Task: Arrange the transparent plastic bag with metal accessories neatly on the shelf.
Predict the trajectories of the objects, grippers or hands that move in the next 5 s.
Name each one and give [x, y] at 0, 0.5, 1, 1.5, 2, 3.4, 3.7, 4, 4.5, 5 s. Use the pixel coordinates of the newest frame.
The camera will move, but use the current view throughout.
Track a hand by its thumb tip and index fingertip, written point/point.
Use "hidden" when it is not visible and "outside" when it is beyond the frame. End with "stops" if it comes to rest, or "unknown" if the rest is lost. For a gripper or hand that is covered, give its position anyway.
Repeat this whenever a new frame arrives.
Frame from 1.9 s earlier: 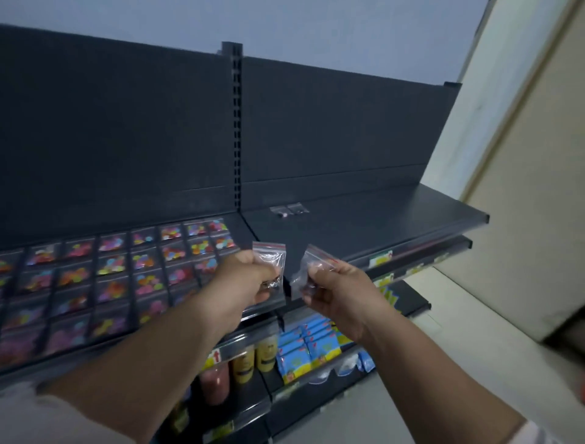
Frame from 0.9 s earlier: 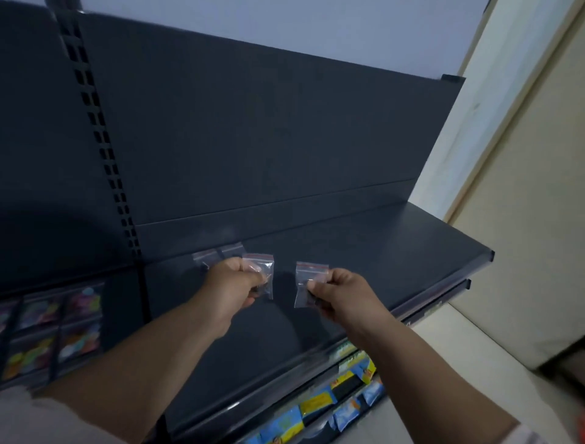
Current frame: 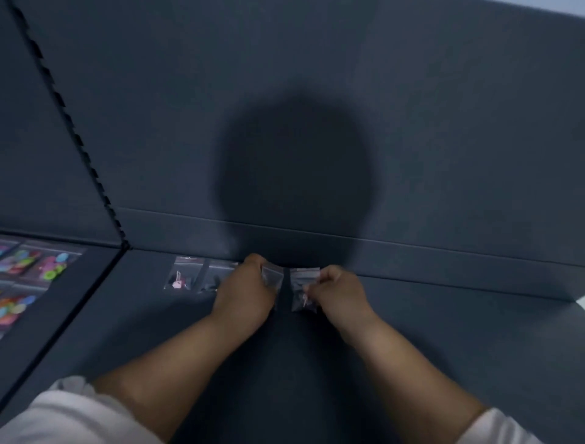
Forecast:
small clear bag of metal accessories: [271, 281] [273, 285] [265, 280] [261, 276] [262, 274] hidden hidden hidden hidden hidden
small clear bag of metal accessories: [304, 288] [300, 290] [296, 287] [293, 282] [288, 285] hidden hidden hidden hidden hidden
left hand: [271, 279]/[271, 267] [268, 305]/[272, 278] [286, 326]/[280, 278] [284, 315]/[275, 273] [274, 308]/[263, 265] unknown
right hand: [305, 288]/[308, 287] [304, 300]/[299, 282] [290, 317]/[290, 279] [286, 314]/[287, 275] [282, 311]/[279, 270] outside outside outside outside outside

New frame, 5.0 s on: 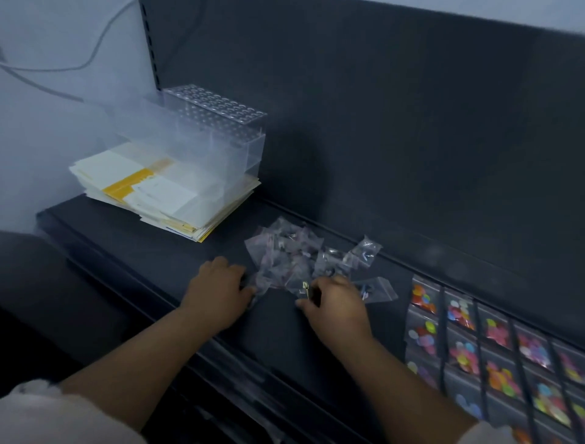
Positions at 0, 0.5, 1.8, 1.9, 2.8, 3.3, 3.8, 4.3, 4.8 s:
small clear bag of metal accessories: [256, 289] [262, 287] hidden hidden hidden outside outside outside outside
small clear bag with gold metal piece: [303, 287] [304, 282] hidden hidden hidden hidden outside outside outside
left hand: [258, 285]/[244, 277] [267, 274]/[256, 278] unknown
right hand: [298, 296]/[312, 294] [318, 290]/[315, 297] unknown

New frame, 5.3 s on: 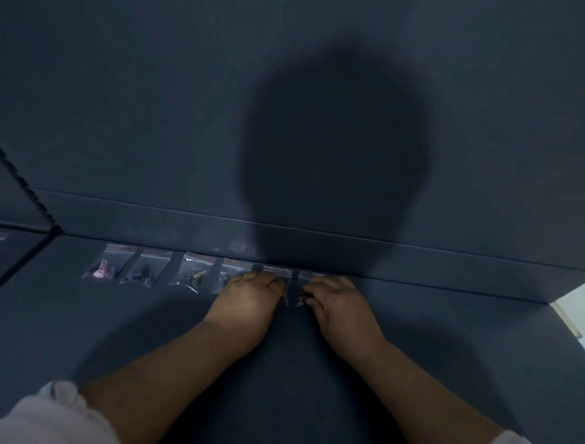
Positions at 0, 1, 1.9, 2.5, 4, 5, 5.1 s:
left hand: [267, 315]/[278, 295] [121, 343]/[121, 300] unknown
right hand: [310, 302]/[304, 298] [178, 327]/[183, 293] unknown

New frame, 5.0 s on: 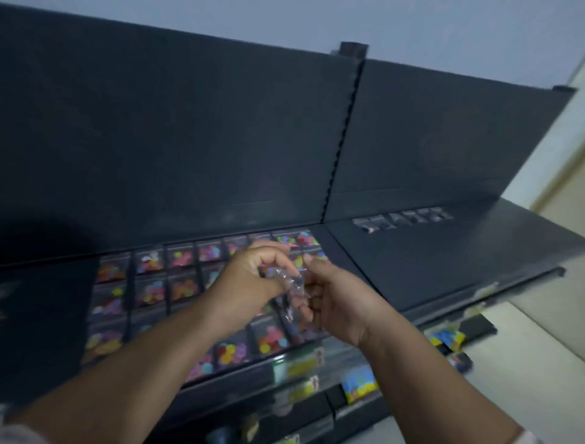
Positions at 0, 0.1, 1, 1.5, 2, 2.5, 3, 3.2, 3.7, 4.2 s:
small clear bag with dark metal piece: [282, 279] [330, 296] [501, 299] [440, 253] [395, 247] [398, 246] [386, 241] [384, 240] [384, 239] [392, 237]
small clear bag of metal accessories: [295, 302] [348, 315] [529, 315] [462, 253] [417, 241] [408, 234] [399, 235] [398, 234] [399, 233] [405, 233]
left hand: [286, 286]/[300, 278] [335, 304]/[358, 298] [508, 303]/[526, 294] [438, 241]/[444, 245] [384, 241]/[394, 242] [400, 245]/[397, 245] [389, 241]/[385, 238] [387, 240]/[383, 238] [386, 239]/[381, 238] [390, 236]/[375, 227]
right hand: [298, 262]/[296, 279] [342, 285]/[350, 294] [522, 294]/[526, 302] [456, 246]/[460, 244] [415, 236]/[413, 229] [412, 236]/[404, 235] [407, 241]/[399, 243] [406, 239]/[399, 241] [406, 238]/[400, 241] [407, 230]/[396, 226]

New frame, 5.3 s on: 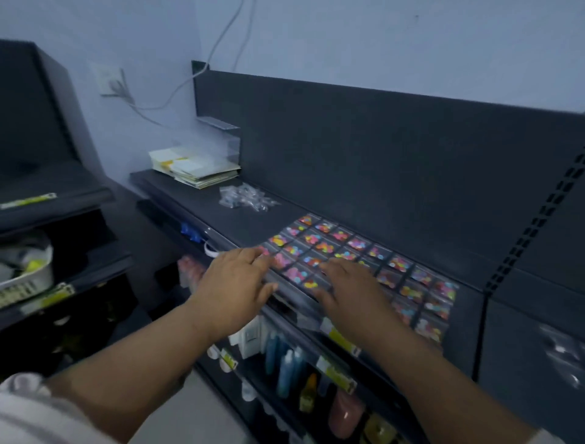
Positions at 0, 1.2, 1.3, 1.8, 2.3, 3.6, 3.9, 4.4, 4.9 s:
small clear bag of metal accessories: hidden hidden hidden [255, 201] [255, 192] [415, 323] [509, 439] outside outside
small clear bag of metal accessories: hidden [270, 197] [270, 197] [269, 200] [271, 190] [414, 347] outside outside outside
left hand: [277, 283]/[273, 253] [247, 194]/[246, 187] [249, 191]/[249, 186] [258, 197]/[256, 199] [257, 189]/[256, 188] [423, 304]/[414, 294] [528, 411]/[504, 399] outside outside
right hand: [311, 284]/[317, 260] [270, 200]/[276, 197] [272, 198]/[277, 195] [275, 206]/[273, 200] [280, 192]/[276, 192] [426, 338]/[426, 340] outside outside outside

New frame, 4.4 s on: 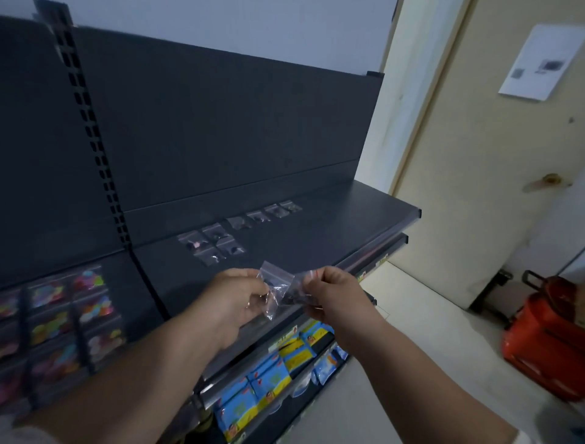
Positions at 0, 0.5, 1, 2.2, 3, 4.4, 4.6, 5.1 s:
small clear bag of metal accessories: [274, 287] [245, 245] [267, 237] [260, 238] [261, 234] hidden hidden hidden
small clear bag of metal accessories: [298, 289] [280, 241] [289, 228] [276, 227] [273, 228] hidden hidden hidden
left hand: [266, 291]/[265, 277] [243, 242]/[244, 236] [258, 236]/[264, 228] [261, 246]/[260, 240] [260, 236]/[259, 225] unknown
right hand: [304, 278]/[304, 282] [283, 227]/[282, 233] [282, 223]/[287, 223] [282, 228]/[275, 234] [279, 229]/[272, 231] outside unknown

